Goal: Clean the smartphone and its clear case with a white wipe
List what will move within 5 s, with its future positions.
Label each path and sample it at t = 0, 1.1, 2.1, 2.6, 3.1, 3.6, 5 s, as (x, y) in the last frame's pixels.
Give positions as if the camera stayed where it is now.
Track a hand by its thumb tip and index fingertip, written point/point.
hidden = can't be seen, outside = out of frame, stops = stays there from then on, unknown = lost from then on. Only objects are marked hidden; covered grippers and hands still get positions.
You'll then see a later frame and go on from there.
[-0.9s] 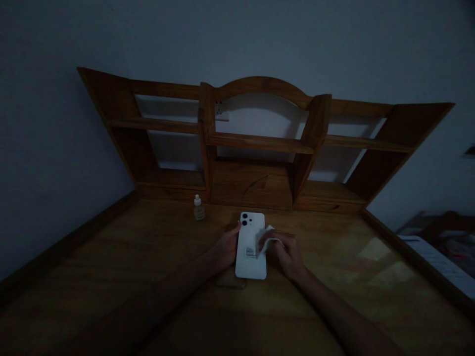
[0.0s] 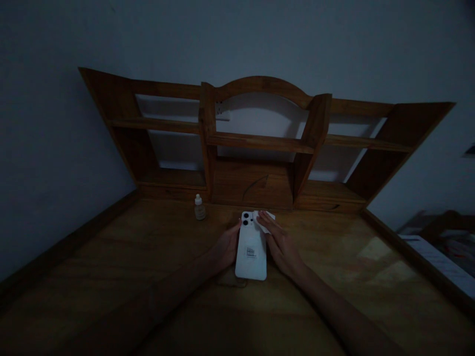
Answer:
white wipe: (263, 221) (256, 267) (279, 214) (259, 220) (259, 220) (263, 222) (263, 225)
right hand: (266, 234)/(257, 218) (257, 258)/(253, 278) (288, 220)/(276, 210) (265, 236)/(256, 220) (259, 239)/(252, 219) (256, 238)/(255, 215) (256, 243)/(250, 220)

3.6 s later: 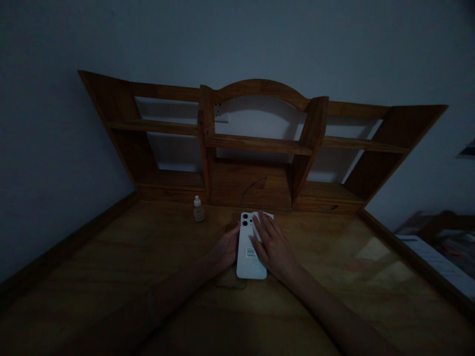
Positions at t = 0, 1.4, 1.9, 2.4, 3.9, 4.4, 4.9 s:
right hand: (255, 239)/(254, 217) (255, 244)/(249, 221) (256, 248)/(248, 228) (262, 239)/(255, 217) unknown

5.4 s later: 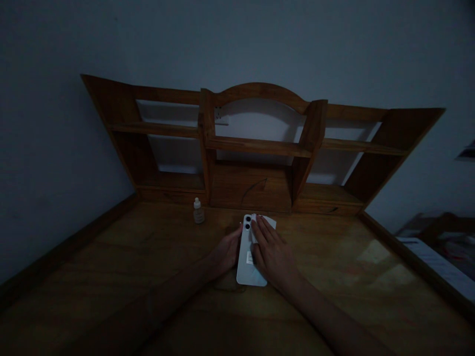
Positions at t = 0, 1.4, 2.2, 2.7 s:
white wipe: (263, 226) (258, 236) stops
right hand: (258, 244)/(252, 222) (250, 255)/(242, 234) (250, 258)/(240, 235) (250, 259)/(238, 235)

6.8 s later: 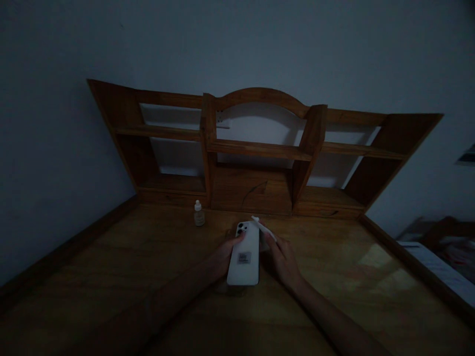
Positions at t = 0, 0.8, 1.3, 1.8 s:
white smartphone: hidden (246, 251) (243, 258) (244, 269)
right hand: (267, 235)/(258, 225) (266, 239)/(255, 233) (272, 234)/(261, 232) (269, 234)/(258, 245)

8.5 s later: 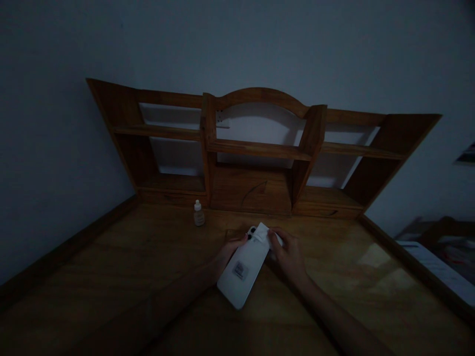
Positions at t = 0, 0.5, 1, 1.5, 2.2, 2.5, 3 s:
white smartphone: (244, 265) (247, 256) (249, 247) (255, 254) (257, 263) stops
white wipe: (266, 237) (264, 233) (275, 229) (268, 228) (267, 233) (266, 234) (261, 234)
right hand: (271, 231)/(265, 234) (274, 231)/(267, 229) (283, 226)/(277, 224) (278, 227)/(271, 225) (274, 228)/(267, 226) (272, 230)/(265, 224) (269, 231)/(261, 224)

